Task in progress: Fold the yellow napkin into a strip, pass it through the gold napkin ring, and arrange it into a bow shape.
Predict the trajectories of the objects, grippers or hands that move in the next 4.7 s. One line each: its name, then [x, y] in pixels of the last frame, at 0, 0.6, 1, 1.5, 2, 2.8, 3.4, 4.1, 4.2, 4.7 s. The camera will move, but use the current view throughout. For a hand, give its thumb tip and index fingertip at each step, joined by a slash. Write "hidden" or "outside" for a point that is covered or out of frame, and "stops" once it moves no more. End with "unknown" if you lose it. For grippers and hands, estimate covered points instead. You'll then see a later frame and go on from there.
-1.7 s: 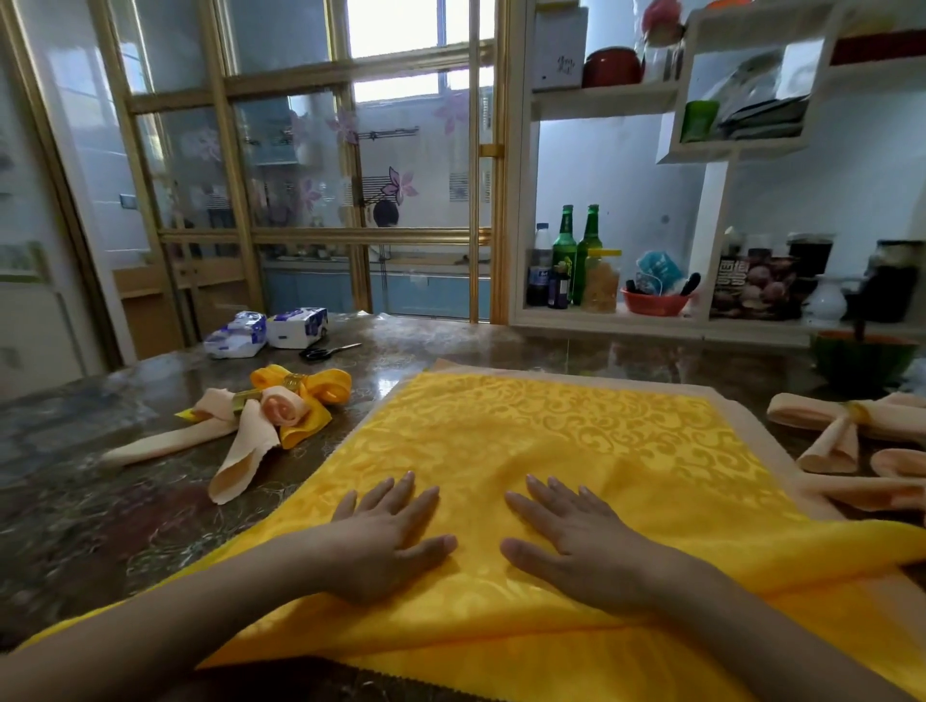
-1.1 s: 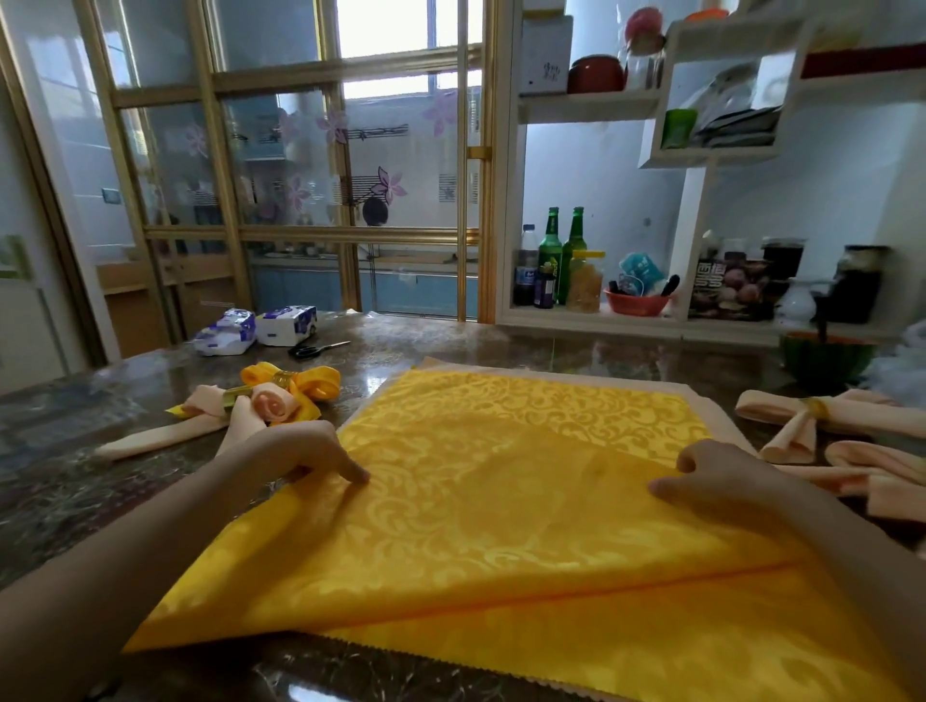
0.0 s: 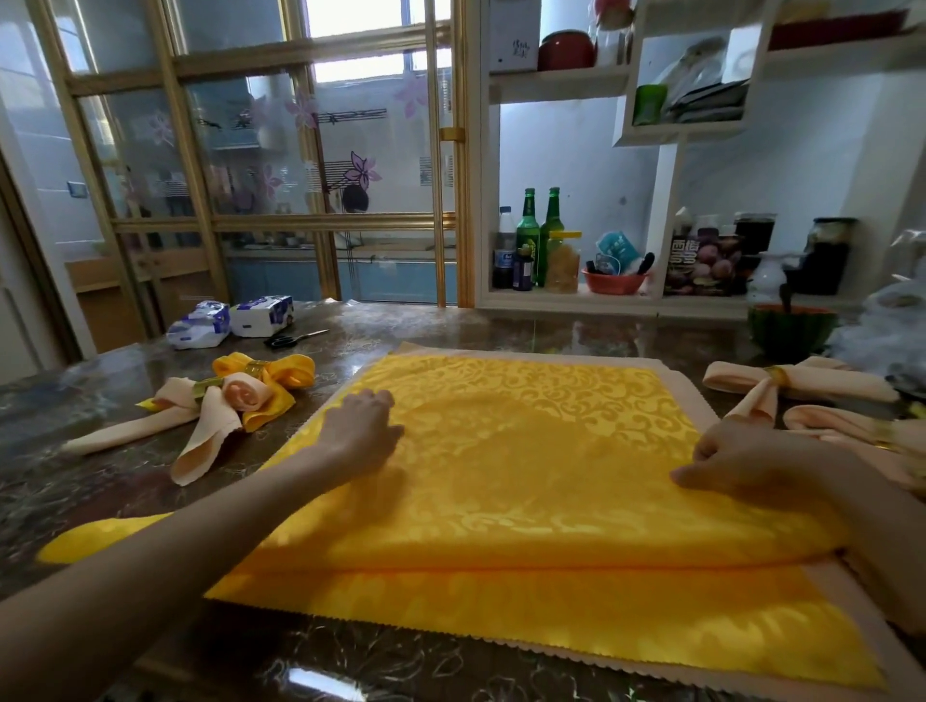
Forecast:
yellow patterned napkin: [499, 492] [502, 494] [515, 486] [475, 498] [461, 502] [471, 504] [484, 533] [463, 545] [465, 555] [461, 548]
left hand: [411, 424]/[398, 402] [599, 550]/[568, 479] [598, 552]/[576, 483] [430, 529]/[433, 483] [44, 555]/[29, 514] [425, 431]/[406, 423] [416, 423]/[412, 422] [418, 425]/[437, 432] [433, 419]/[442, 428] [446, 433]/[458, 425]
right hand: [662, 471]/[696, 473] [569, 517]/[553, 472] [715, 535]/[711, 479] [484, 520]/[488, 474] [480, 542]/[479, 473] [551, 434]/[567, 410] [577, 450]/[595, 453] [495, 409]/[494, 401] [481, 428]/[488, 409] [496, 423]/[482, 418]

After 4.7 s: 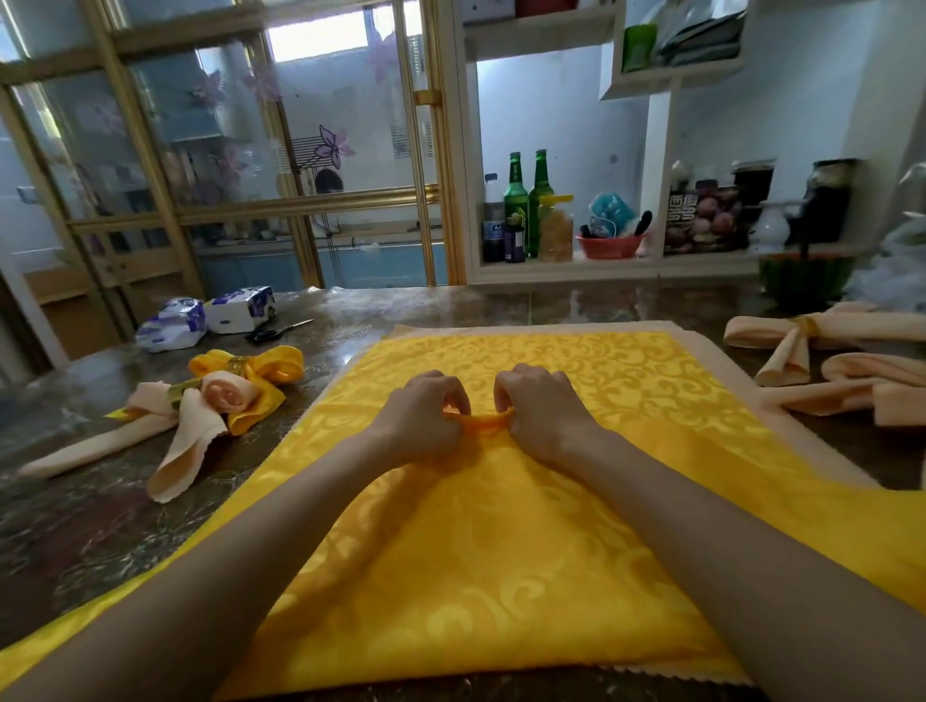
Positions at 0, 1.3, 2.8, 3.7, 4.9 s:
yellow patterned napkin: [485, 543] [503, 532] [493, 524] [509, 534] [514, 542]
left hand: [457, 418]/[468, 409] [485, 422]/[491, 406] [489, 440]/[482, 429] [480, 457]/[480, 435] [475, 459]/[481, 443]
right hand: [510, 403]/[494, 399] [525, 419]/[511, 410] [502, 433]/[501, 423] [505, 448]/[511, 444] [523, 470]/[511, 457]

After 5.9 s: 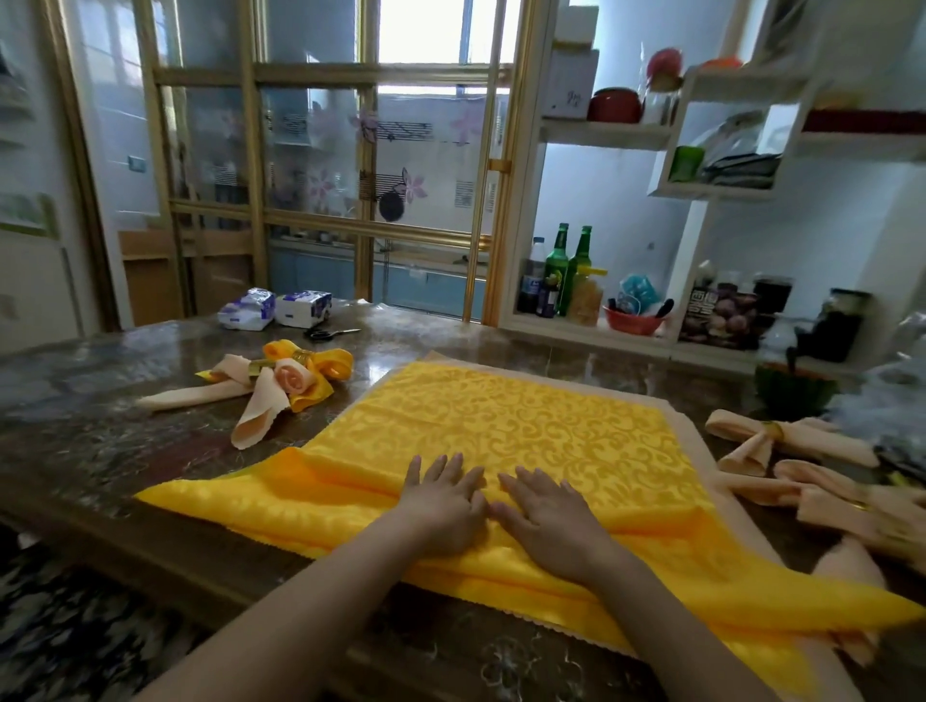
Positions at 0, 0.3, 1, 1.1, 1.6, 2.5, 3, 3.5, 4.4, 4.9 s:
yellow patterned napkin: [492, 536] [474, 533] [498, 548] [495, 546] [497, 547] [506, 563] [511, 564] [533, 579] [577, 593] [486, 617]
left hand: [481, 491]/[477, 458] [384, 471]/[372, 442] [421, 504]/[419, 492] [434, 495]/[413, 496] [466, 500]/[464, 476] [458, 540]/[465, 507] [451, 546]/[471, 523] [546, 565]/[521, 515] [548, 560]/[531, 566] [524, 591]/[529, 591]
right hand: [488, 503]/[494, 466] [551, 504]/[558, 473] [579, 535]/[574, 529] [570, 519]/[583, 537] [537, 515]/[541, 489] [550, 548]/[558, 552] [551, 638]/[543, 575] [546, 674]/[543, 550] [679, 611]/[690, 603] [510, 636]/[498, 647]

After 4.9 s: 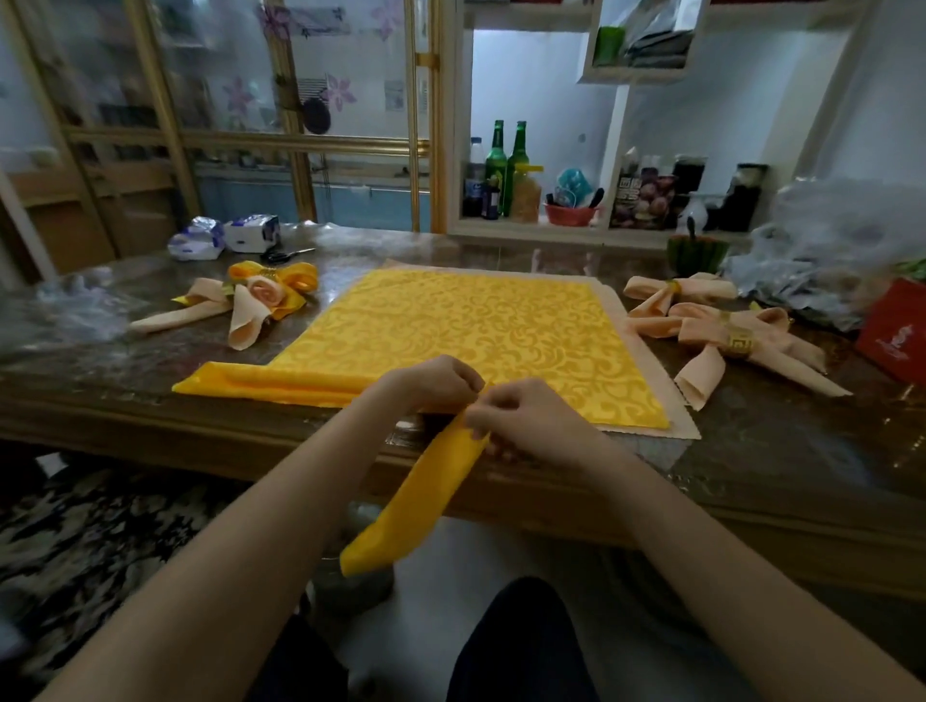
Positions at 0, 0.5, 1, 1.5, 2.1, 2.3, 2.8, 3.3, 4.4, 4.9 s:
yellow patterned napkin: [456, 412] [445, 400] [463, 363] [453, 373] [484, 372] [490, 380] [500, 376] [500, 378] [481, 352] [484, 355]
left hand: [481, 401]/[484, 401] [412, 375]/[415, 367] [442, 346]/[417, 351] [446, 348]/[419, 353] [474, 340]/[467, 337] [493, 348]/[466, 327] [513, 379]/[466, 373] [506, 363]/[461, 351] [555, 363]/[535, 338] [554, 364]/[554, 340]
right hand: [471, 409]/[464, 416] [477, 401]/[469, 388] [494, 352]/[499, 344] [513, 350]/[487, 345] [519, 344]/[496, 345] [494, 341]/[498, 355] [513, 365]/[510, 360] [510, 359]/[504, 352] [858, 370]/[871, 353] [771, 321]/[769, 322]

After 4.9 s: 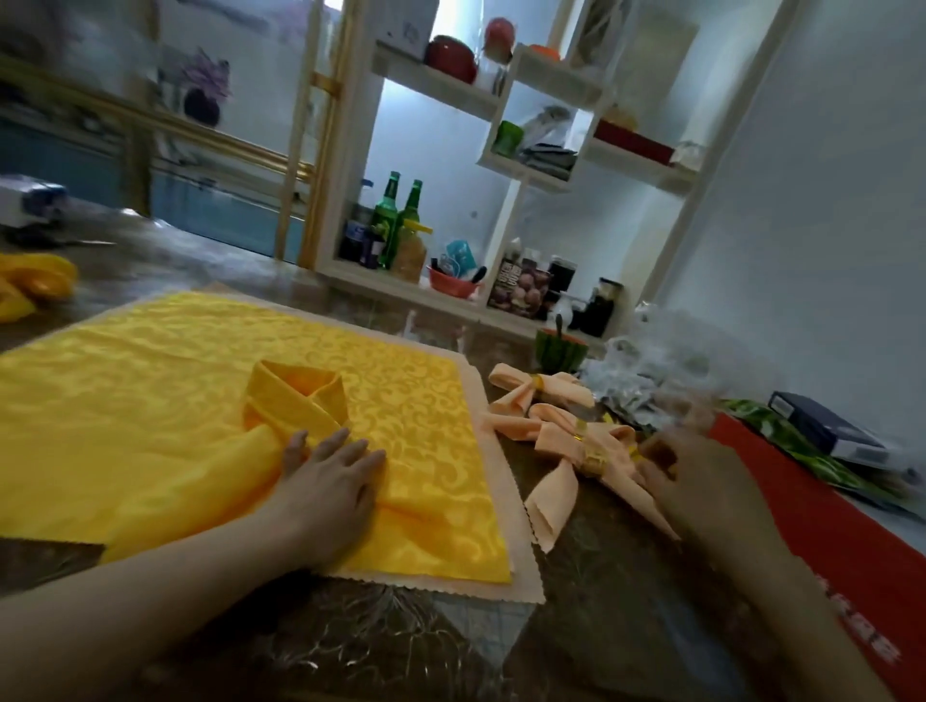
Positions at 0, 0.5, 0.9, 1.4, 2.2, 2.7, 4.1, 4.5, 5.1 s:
yellow patterned napkin: [282, 441] [291, 419] [282, 434] [281, 435] [280, 447] [301, 432] [304, 435] [293, 422] [279, 443]
gold napkin ring: hidden [393, 431] [384, 452] [377, 444] [365, 429] [336, 422] [306, 413] [272, 398] [292, 431]
left hand: [380, 467]/[389, 430] [377, 441]/[371, 423] [376, 449]/[383, 411] [370, 449]/[374, 385] [339, 441]/[334, 392] [333, 389]/[323, 371] [320, 452]/[328, 401] [286, 436]/[305, 380] [292, 416]/[278, 402]
right hand: [629, 451]/[626, 451] [395, 429]/[387, 434] [389, 457]/[380, 470] [393, 435]/[393, 454] [343, 436]/[326, 439] [337, 421]/[343, 454] [323, 414]/[313, 413] [354, 391]/[348, 394] [337, 410]/[364, 391]

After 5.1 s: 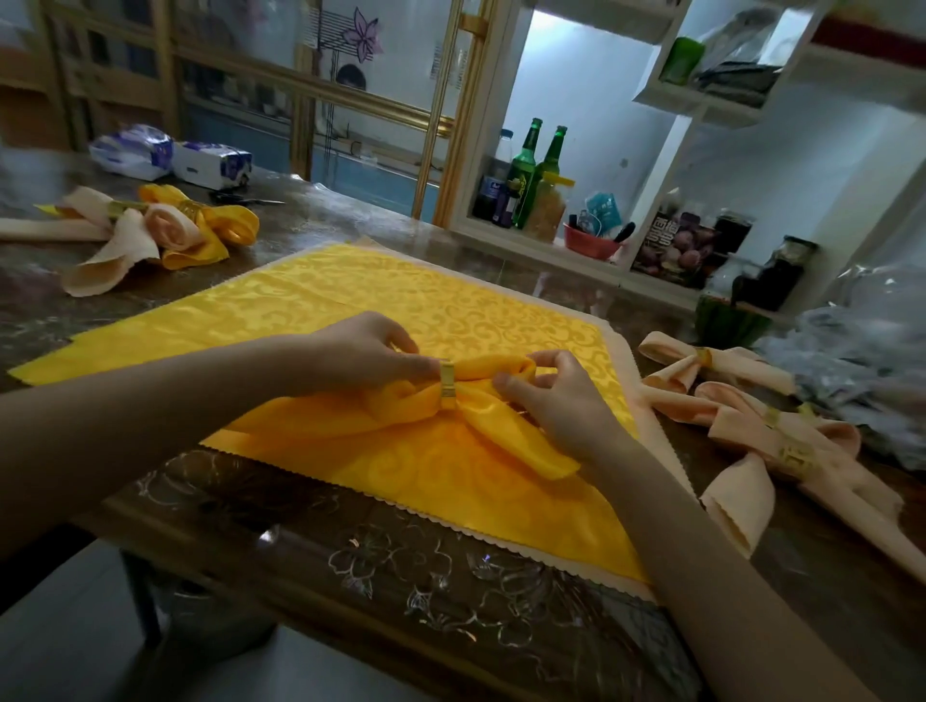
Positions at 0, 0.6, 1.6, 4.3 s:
yellow patterned napkin: [434, 394] [452, 389] [448, 419] [471, 371]
gold napkin ring: [447, 384] [478, 376] [476, 401] [496, 348]
left hand: [450, 367]/[433, 352] [433, 349]/[420, 356] [465, 383]/[452, 366] [490, 296]/[497, 346]
right hand: [494, 365]/[520, 349] [501, 408]/[518, 411] [462, 418]/[461, 384] [517, 376]/[502, 381]

